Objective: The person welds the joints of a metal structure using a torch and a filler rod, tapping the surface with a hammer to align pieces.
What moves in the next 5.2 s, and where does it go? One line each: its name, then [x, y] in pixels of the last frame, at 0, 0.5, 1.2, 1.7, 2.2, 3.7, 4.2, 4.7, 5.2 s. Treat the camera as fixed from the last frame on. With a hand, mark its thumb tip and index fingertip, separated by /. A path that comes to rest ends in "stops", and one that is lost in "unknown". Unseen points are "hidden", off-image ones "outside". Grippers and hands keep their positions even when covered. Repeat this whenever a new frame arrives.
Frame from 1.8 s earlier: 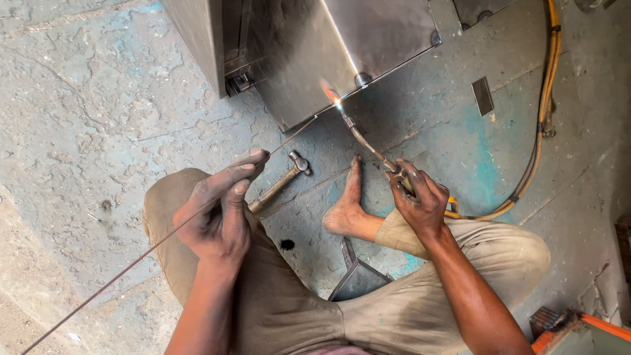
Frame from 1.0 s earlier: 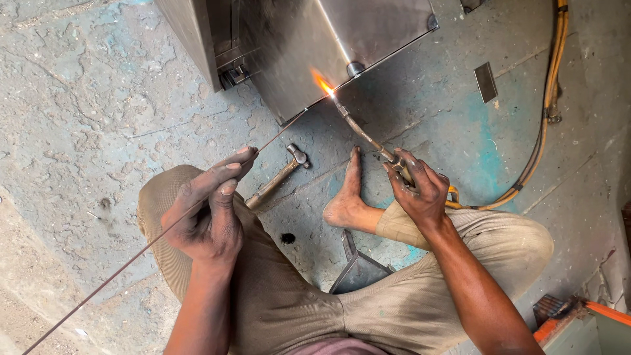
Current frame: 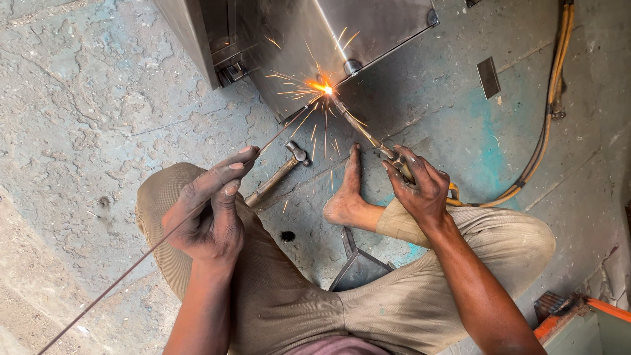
gas welding torch: [382, 148] [385, 148] [389, 144] [394, 146] [398, 147] [410, 141] stops
long thin filler rod: [177, 228] [186, 225] [213, 227] [229, 226] [228, 222] [224, 236] [225, 231] [229, 233] [236, 226]
left hand: [232, 179]/[235, 168] [241, 181]/[243, 167] [268, 169]/[270, 157] [278, 167]/[281, 158] [283, 165]/[285, 156] [305, 159]/[305, 146] [305, 157]/[306, 144] [312, 156]/[313, 142] [313, 156]/[315, 142]
right hand: [389, 165]/[400, 145] [393, 166]/[405, 146] [394, 163]/[406, 143] [399, 165]/[411, 145] [404, 165]/[416, 146] [415, 162]/[425, 145] stops

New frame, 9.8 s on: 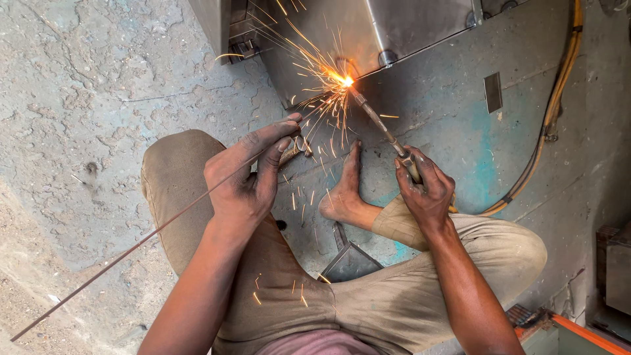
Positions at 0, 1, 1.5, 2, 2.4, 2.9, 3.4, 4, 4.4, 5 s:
gas welding torch: [394, 143] [394, 140] [393, 140] outside outside outside [482, 54] [473, 80] [477, 75] [480, 72]
long thin filler rod: [180, 213] [169, 205] [160, 201] [154, 196] [114, 190] hidden [109, 70] [311, 128] [297, 135] [268, 112]
left hand: [286, 137]/[290, 123] [269, 134]/[270, 119] [262, 131]/[264, 115] [221, 114]/[222, 97] [188, 97]/[109, 71] unknown
right hand: [399, 163]/[409, 147] [400, 162]/[409, 146] [398, 162]/[406, 146] [570, 12]/[583, 13] [473, 12]/outside [543, 22]/[545, 4] [484, 96]/[481, 77] [487, 119]/[486, 98] [486, 112]/[489, 93] [489, 107]/[491, 95]

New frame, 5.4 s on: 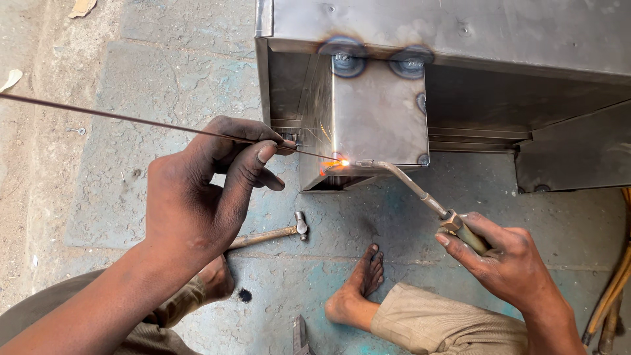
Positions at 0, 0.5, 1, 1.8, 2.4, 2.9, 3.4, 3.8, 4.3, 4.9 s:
gas welding torch: [439, 209] [439, 210] [439, 210] [438, 210] [435, 207] [434, 205] [432, 205] [432, 204] [432, 203] [430, 197]
long thin filler rod: [172, 126] [171, 124] [168, 122] [163, 115] [151, 109] [141, 110] [136, 108] [130, 103] [122, 103] [111, 99]
right hand: [440, 243]/[451, 236] [443, 245]/[452, 232] [441, 247]/[450, 236] [443, 245]/[449, 233] [438, 241]/[445, 228] [439, 240]/[446, 226] [436, 240]/[442, 225] [436, 240]/[441, 225] [435, 238]/[442, 224] [432, 232]/[439, 215]

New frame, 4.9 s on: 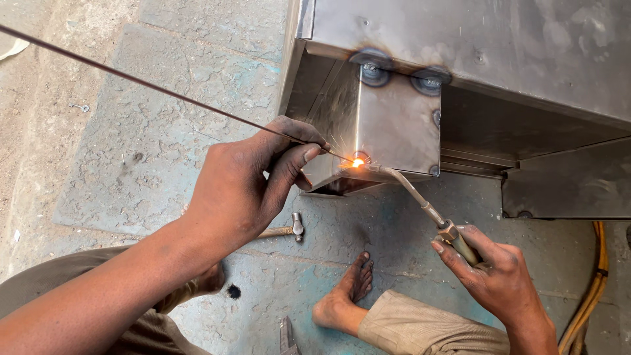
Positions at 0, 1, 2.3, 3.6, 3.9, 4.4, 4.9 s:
gas welding torch: [438, 219] [434, 217] [432, 218] [479, 257] [475, 262] stops
long thin filler rod: [176, 95] [180, 85] [207, 81] [371, 139] [382, 159] [386, 163] [387, 165]
left hand: [308, 153]/[313, 137] [309, 150]/[312, 137] [279, 114]/[283, 116] [436, 178]/[432, 173] [436, 184]/[434, 176] [438, 184]/[430, 178] [435, 186]/[427, 180]
right hand: [438, 252]/[445, 237] [435, 251]/[442, 238] [432, 250]/[440, 237] [480, 301]/[496, 277] [481, 311]/[493, 282] [480, 312]/[494, 287] [484, 313]/[494, 288]

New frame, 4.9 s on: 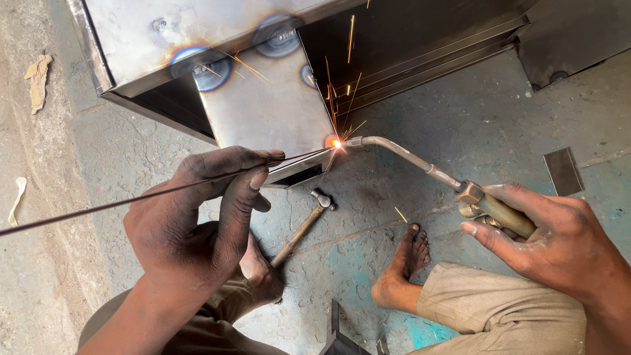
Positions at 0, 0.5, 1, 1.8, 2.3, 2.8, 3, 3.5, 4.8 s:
long thin filler rod: [168, 191] [166, 187] [165, 189] [163, 187] [158, 190] [157, 186] [155, 184] [152, 183] [148, 179]
right hand: [473, 234]/[479, 200] [476, 223]/[483, 199] [472, 225]/[482, 203] [470, 223]/[477, 201] [470, 224]/[478, 202] [465, 221]/[477, 200] stops

